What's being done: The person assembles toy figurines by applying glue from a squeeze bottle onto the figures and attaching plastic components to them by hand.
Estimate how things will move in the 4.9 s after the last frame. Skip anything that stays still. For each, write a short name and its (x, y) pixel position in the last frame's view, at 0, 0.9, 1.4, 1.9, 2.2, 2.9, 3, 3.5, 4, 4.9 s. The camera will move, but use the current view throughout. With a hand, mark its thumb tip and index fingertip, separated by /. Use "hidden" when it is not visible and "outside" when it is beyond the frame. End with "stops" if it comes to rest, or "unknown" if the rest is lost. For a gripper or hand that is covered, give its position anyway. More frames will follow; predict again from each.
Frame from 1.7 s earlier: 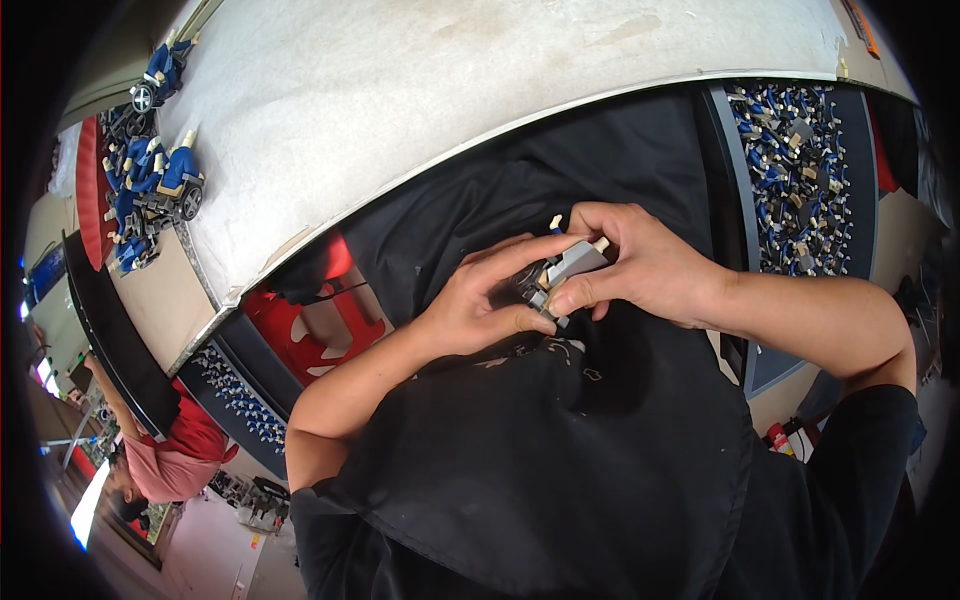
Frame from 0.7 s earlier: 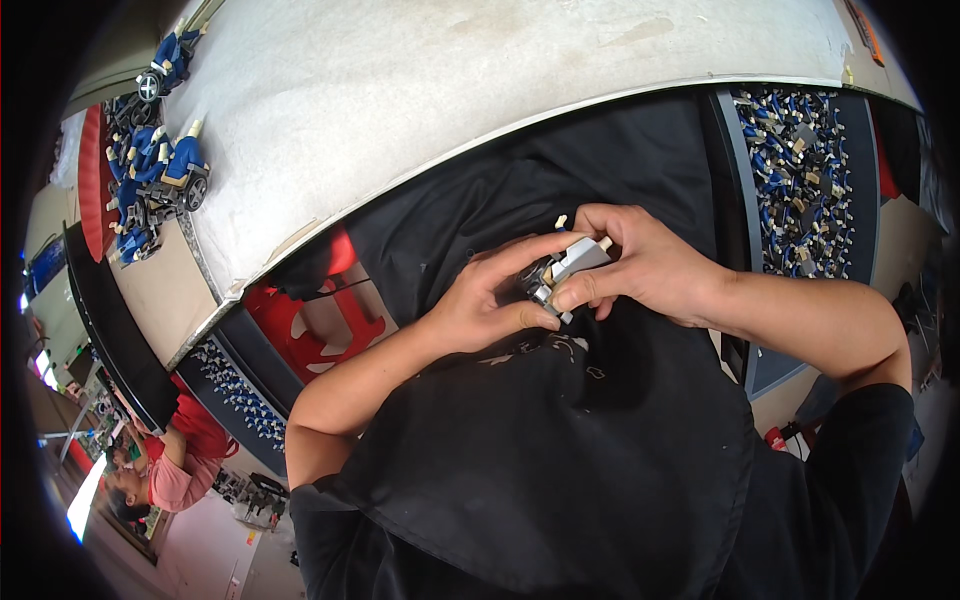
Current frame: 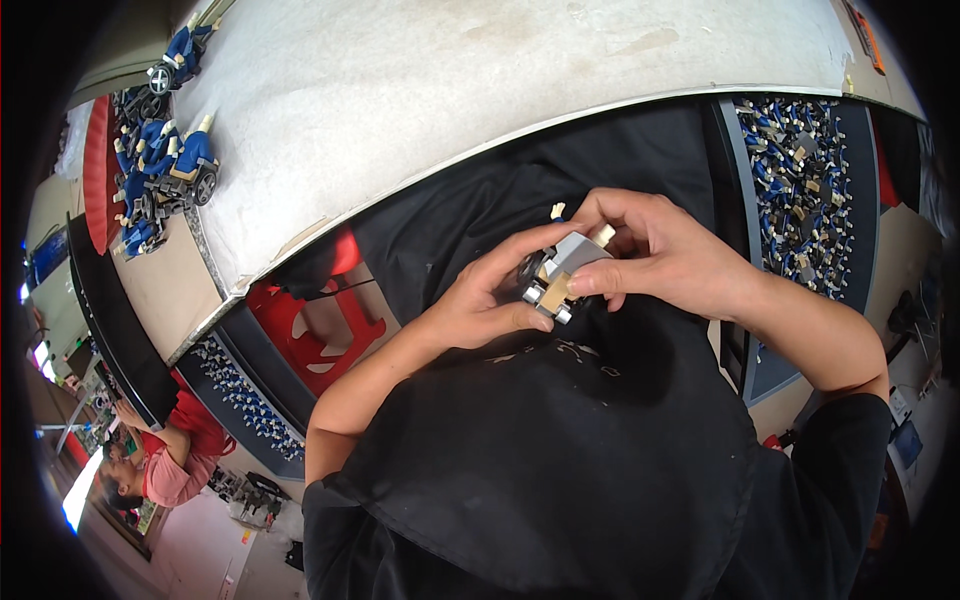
blue wheelchair figurine with gray back panel: (564, 268) (568, 197) (590, 134) (559, 97) (559, 96) (564, 85) (561, 82) (588, 67) (537, 11) (489, 8)
left hand: (553, 335)/(569, 228) (571, 283)/(518, 125) (593, 245)/(596, 105) (545, 222)/(461, 28) (551, 202)/(455, 19) (587, 191)/(515, 15) (587, 186)/(512, 13) (604, 161)/(555, 19) (587, 120)/(581, 10) (546, 81)/outside
right hand: (569, 284)/(572, 257) (579, 217)/(569, 136) (586, 163)/(572, 71) (583, 185)/(583, 0) (589, 169)/(583, 7) (590, 151)/(584, 8) (590, 151)/(579, 1) (601, 132)/outside unknown

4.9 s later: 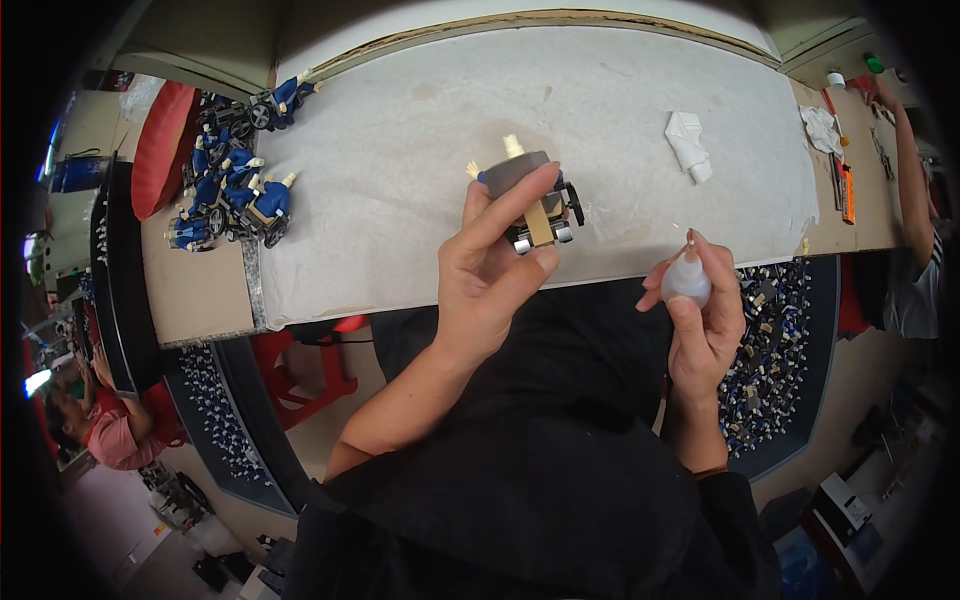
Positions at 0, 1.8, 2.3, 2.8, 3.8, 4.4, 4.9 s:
blue wheelchair figurine with gray back panel: (530, 198) (514, 190) hidden hidden (543, 208) (561, 384) (551, 394)
translucent glue squeeze bottle: (686, 279) hidden (613, 339) (613, 341) (781, 166) (771, 179) (771, 179)
left hand: (551, 260)/(549, 171) (518, 245)/(501, 138) unknown

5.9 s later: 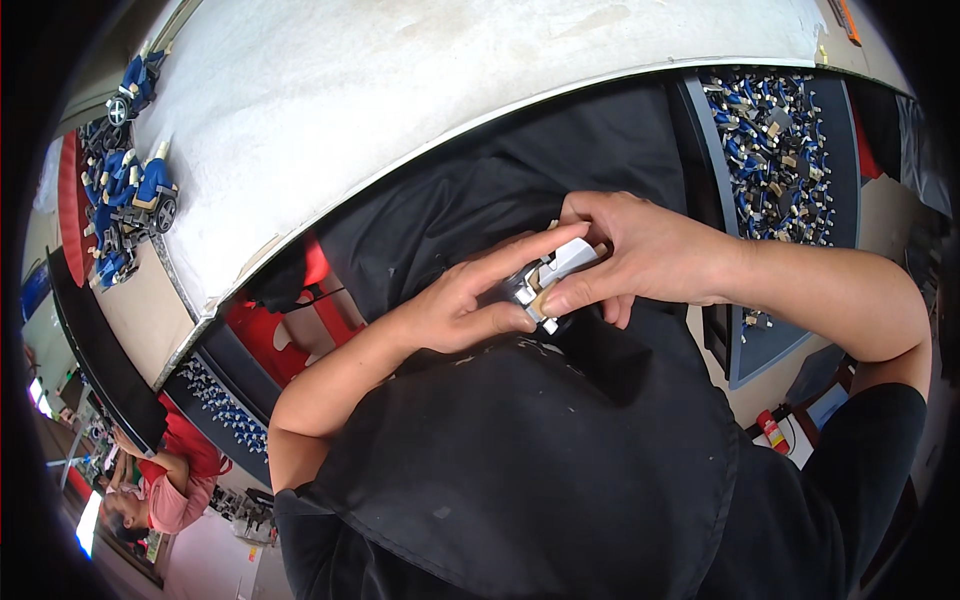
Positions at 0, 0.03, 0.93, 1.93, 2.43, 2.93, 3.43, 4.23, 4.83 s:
blue wheelchair figurine with gray back panel: (557, 276) (556, 276) (554, 279) (550, 271) (547, 264) (490, 166) (479, 98) (471, 88) (473, 86)
left hand: (543, 340)/(564, 227) (542, 340)/(564, 226) (539, 355)/(567, 235) (538, 335)/(554, 214) (541, 329)/(554, 211) (529, 278)/(425, 106) (532, 205)/(414, 25) (539, 206)/(409, 7) (539, 194)/(420, 9)
right hand: (545, 306)/(573, 263) (545, 306)/(573, 262) (540, 314)/(567, 270) (543, 293)/(564, 241) (531, 293)/(563, 238) (557, 243)/(497, 44) (516, 165)/(439, 16) (497, 157)/outside (495, 150)/(438, 2)

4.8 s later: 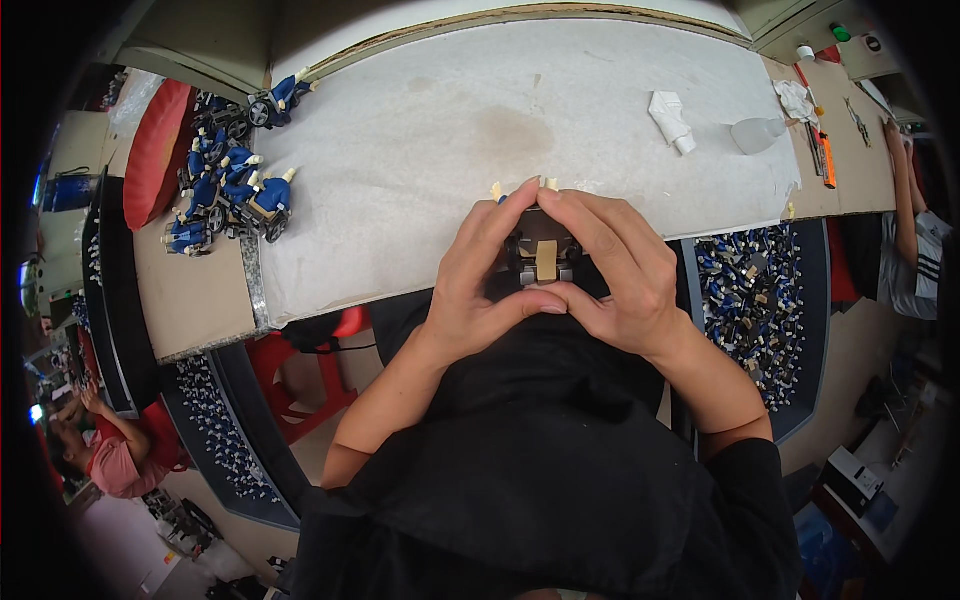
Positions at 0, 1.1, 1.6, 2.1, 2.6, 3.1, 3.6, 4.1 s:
blue wheelchair figurine with gray back panel: (546, 242) (522, 231) (528, 233) (525, 221) (537, 211) (555, 224) (543, 218) (540, 219)
left hand: (566, 313)/(527, 180) (536, 251)/(539, 160) (540, 252)/(540, 158) (549, 240)/(544, 140) (556, 265)/(536, 128) (577, 310)/(558, 145) (548, 231)/(542, 150) (554, 227)/(534, 150)
right hand: (545, 280)/(548, 196) (533, 274)/(525, 197) (542, 270)/(529, 200) (541, 259)/(517, 185) (550, 254)/(535, 175) (555, 265)/(562, 176) (548, 264)/(543, 186) (551, 263)/(540, 185)

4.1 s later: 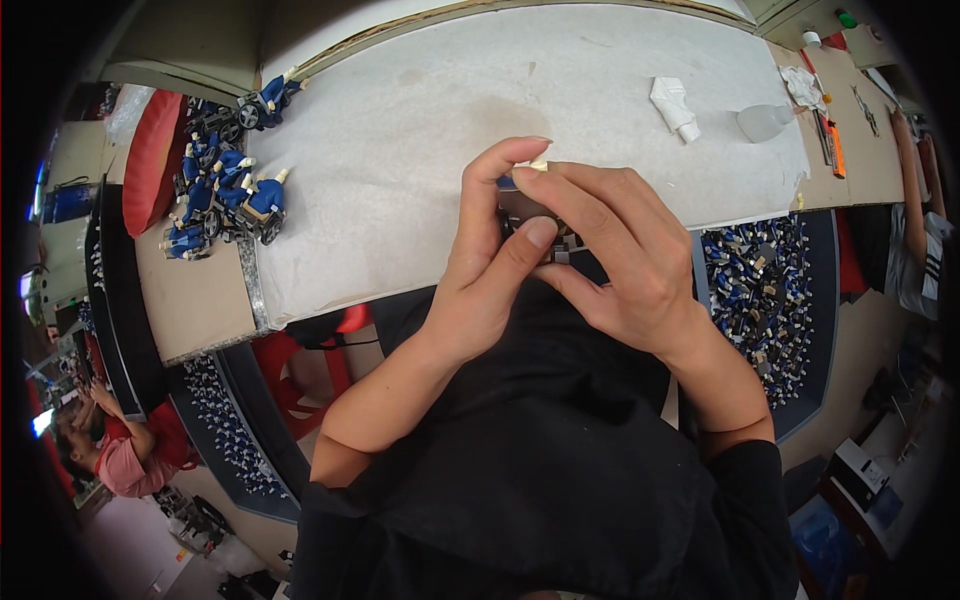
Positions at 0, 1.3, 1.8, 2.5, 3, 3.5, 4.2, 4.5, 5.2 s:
blue wheelchair figurine with gray back panel: (537, 213) (580, 243) (576, 244) (573, 251) (566, 259) (584, 265) (499, 176) (496, 166) (489, 151)
folded white tissue: (674, 108) (674, 108) (674, 108) (674, 108) (674, 108) (674, 108) (645, 115) (533, 213) (664, 89)
left hand: (551, 221)/(530, 141) (561, 322)/(585, 178) (559, 323)/(585, 184) (559, 330)/(585, 196) (559, 340)/(575, 208) (573, 349)/(601, 219) (534, 248)/(446, 141) (511, 222)/(434, 123) (511, 216)/(422, 123)
right hand: (550, 258)/(535, 178) (582, 273)/(578, 192) (571, 278)/(571, 203) (565, 285)/(571, 209) (560, 291)/(566, 209) (577, 297)/(590, 200) (668, 146)/(657, 114) (560, 258)/(541, 239) (600, 182)/(590, 97)

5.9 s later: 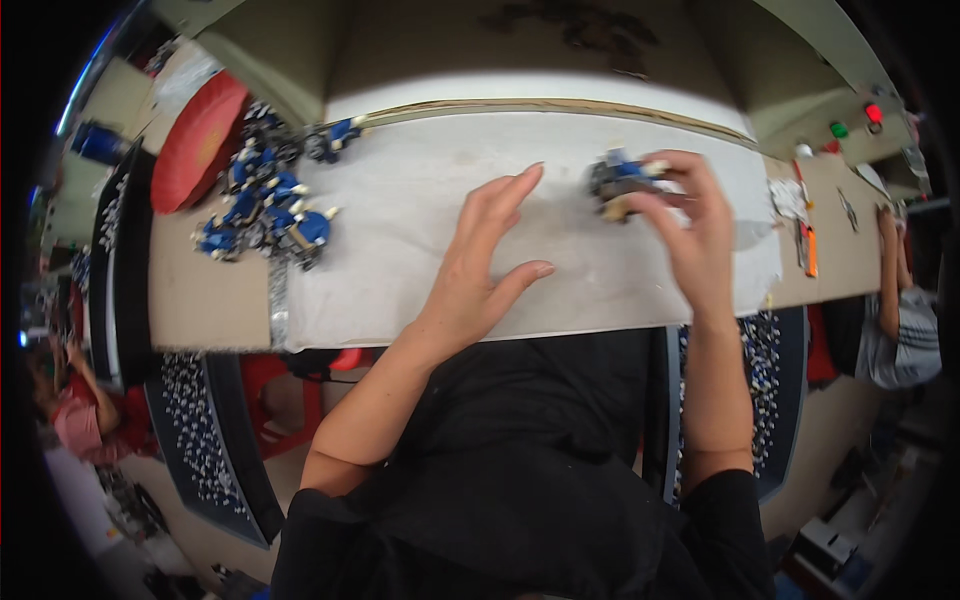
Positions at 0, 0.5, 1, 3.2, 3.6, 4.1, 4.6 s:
blue wheelchair figurine with gray back panel: (621, 183) (698, 163) stops
translucent glue squeeze bottle: (753, 234) (753, 234) (753, 234) (580, 293) stops
blue wheelchair figurine: (333, 138) (333, 138) (452, 193) hidden (510, 222) stops
left hand: (550, 270)/(550, 185) (317, 212)/(302, 163) (448, 201)/(463, 178) unknown
right hand: (643, 198)/(657, 165) (748, 223)/(777, 208) (731, 235)/(771, 216) (555, 313)/(593, 285) (560, 310)/(603, 284) (557, 318)/(595, 287) (560, 313)/(603, 283)

